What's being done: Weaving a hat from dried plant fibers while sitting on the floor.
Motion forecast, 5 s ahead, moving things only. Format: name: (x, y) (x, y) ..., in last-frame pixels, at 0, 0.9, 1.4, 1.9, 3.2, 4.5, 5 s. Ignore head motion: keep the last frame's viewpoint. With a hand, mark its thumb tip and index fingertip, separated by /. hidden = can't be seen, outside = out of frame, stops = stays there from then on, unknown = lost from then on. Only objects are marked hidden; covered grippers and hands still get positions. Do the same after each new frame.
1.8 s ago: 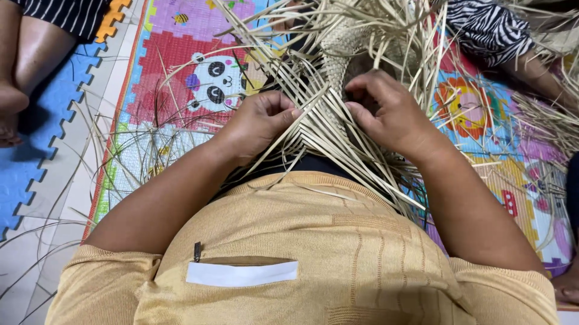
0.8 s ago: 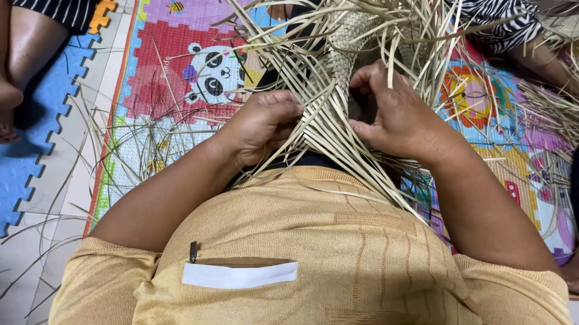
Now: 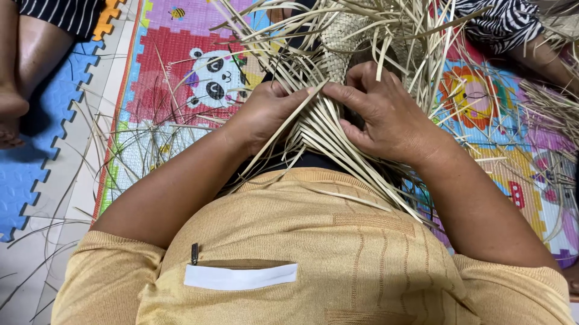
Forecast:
left hand: (315, 90)/(320, 94) (323, 96)/(328, 87) (327, 88)/(323, 87) (325, 95)/(322, 90) (329, 89)/(326, 88) (320, 87)/(315, 89) (322, 83)/(311, 81)
right hand: (343, 122)/(323, 88) (343, 117)/(326, 83) (338, 97)/(322, 88) (326, 97)/(322, 84) (328, 102)/(327, 86) (338, 101)/(325, 93) (330, 86)/(328, 68)

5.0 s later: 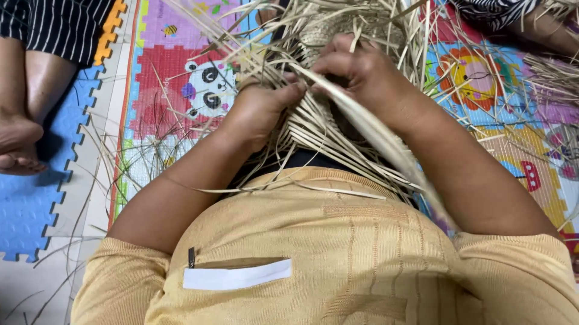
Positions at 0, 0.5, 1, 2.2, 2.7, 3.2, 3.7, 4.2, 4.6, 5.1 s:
partly woven straw hat: (349, 65) (349, 68) (347, 67) (347, 70) (352, 66) (362, 72) (356, 67) (349, 68) (349, 73) (340, 68)
left hand: (305, 85)/(295, 83) (310, 82)/(309, 85) (308, 83)/(296, 86) (312, 80)/(311, 89) (313, 84)/(305, 92) (309, 88)/(309, 85) (311, 76)/(308, 79) (275, 47)/(274, 44) (232, 65)/(243, 70) (290, 96)/(282, 114)
right hand: (312, 87)/(308, 70) (309, 75)/(301, 70) (317, 101)/(315, 93) (312, 79)/(307, 70) (325, 94)/(319, 84) (307, 31)/(304, 27) (339, 115)/(316, 126) (375, 150)/(353, 159) (386, 147)/(369, 148) (314, 104)/(315, 99)

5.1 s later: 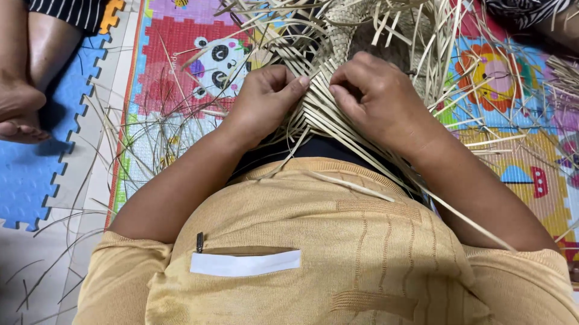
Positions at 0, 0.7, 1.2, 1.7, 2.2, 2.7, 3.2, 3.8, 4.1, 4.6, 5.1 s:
left hand: (308, 78)/(298, 97) (303, 82)/(297, 95) (306, 89)/(307, 96) (302, 88)/(305, 99) (305, 84)/(306, 91) (309, 89)/(307, 96) (308, 83)/(312, 84) (312, 75)/(305, 87) (318, 72)/(317, 79) (321, 69)/(317, 75) (318, 69)/(325, 60)
right hand: (333, 89)/(335, 84) (341, 92)/(339, 78) (338, 102)/(339, 71) (299, 90)/(299, 71) (314, 111)/(309, 93) (297, 81)/(297, 56) (309, 73)/(309, 63) (318, 96)/(315, 81) (306, 66)/(306, 54) (326, 77)/(321, 66) (309, 55)/(315, 47)

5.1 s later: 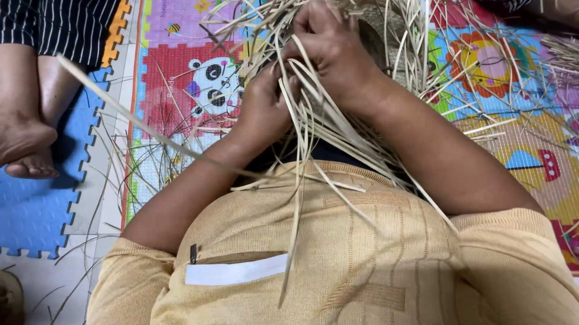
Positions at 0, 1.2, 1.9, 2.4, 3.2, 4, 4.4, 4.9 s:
partly woven straw hat: (347, 61) (347, 65) (348, 62) (342, 61) (343, 61) (343, 58) (340, 45) (337, 52)
left hand: (296, 80)/(301, 71) (298, 77)/(299, 78) (280, 63)/(303, 69) outside/(220, 18) (309, 64)/(310, 61) (304, 70)/(306, 71) (308, 74)/(309, 78) (298, 79)/(293, 72)
right hand: (285, 69)/(289, 61) (286, 14)/(272, 7) (295, 115)/(282, 100) (341, 154)/(324, 160) (362, 149)/(354, 149) (361, 80)/(366, 66) (374, 63)/(356, 73) (378, 92)/(380, 56)

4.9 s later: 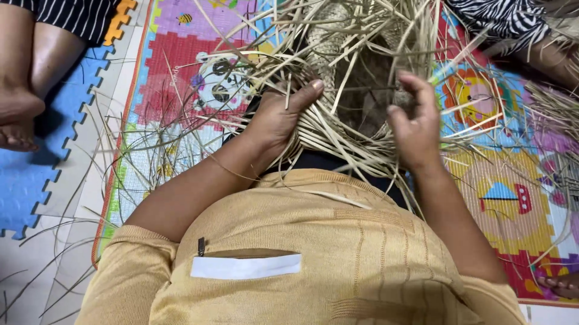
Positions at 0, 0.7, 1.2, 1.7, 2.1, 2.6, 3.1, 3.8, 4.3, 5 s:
partly woven straw hat: (362, 67) (353, 69) (351, 70) (353, 75) (356, 73) (357, 73) stops
left hand: (322, 86)/(315, 79) (314, 89)/(312, 84) (315, 87)/(310, 79) (322, 93)/(319, 81) (319, 93)/(322, 77) (315, 82)/(313, 70) (328, 87)/(321, 67) (323, 88)/(322, 84) (319, 89)/(327, 88) (327, 86)/(327, 86)
right hand: (392, 110)/(400, 77) (364, 28)/(364, 30) (351, 41)/(353, 12) (356, 69)/(354, 73) (318, 82)/(318, 76) (337, 81)/(333, 74) (301, 85)/(299, 77) (347, 89)/(347, 95) (319, 85)/(315, 66) (327, 82)/(322, 72)

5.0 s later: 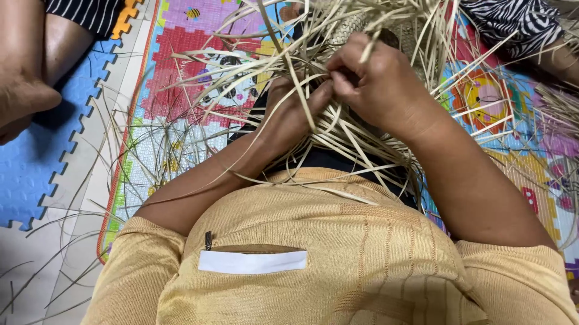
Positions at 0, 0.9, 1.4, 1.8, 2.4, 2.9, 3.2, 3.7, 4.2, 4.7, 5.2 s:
left hand: (335, 83)/(336, 83) (342, 82)/(339, 76) (335, 82)/(340, 85) (332, 71)/(334, 83) (309, 39)/(328, 60) (322, 92)/(317, 91) (320, 85)/(311, 96) (312, 94)/(305, 83) (319, 91)/(323, 82) (316, 93)/(324, 79) (317, 92)/(317, 87)
right hand: (335, 78)/(331, 68) (371, 74)/(385, 62) (328, 88)/(341, 82) (405, 23)/(391, 30) (237, 171)/(252, 162) (237, 176)/(252, 168) (302, 134)/(277, 132) (348, 94)/(349, 84) (339, 76)/(340, 42) (384, 93)/(377, 49) (324, 102)/(319, 87)

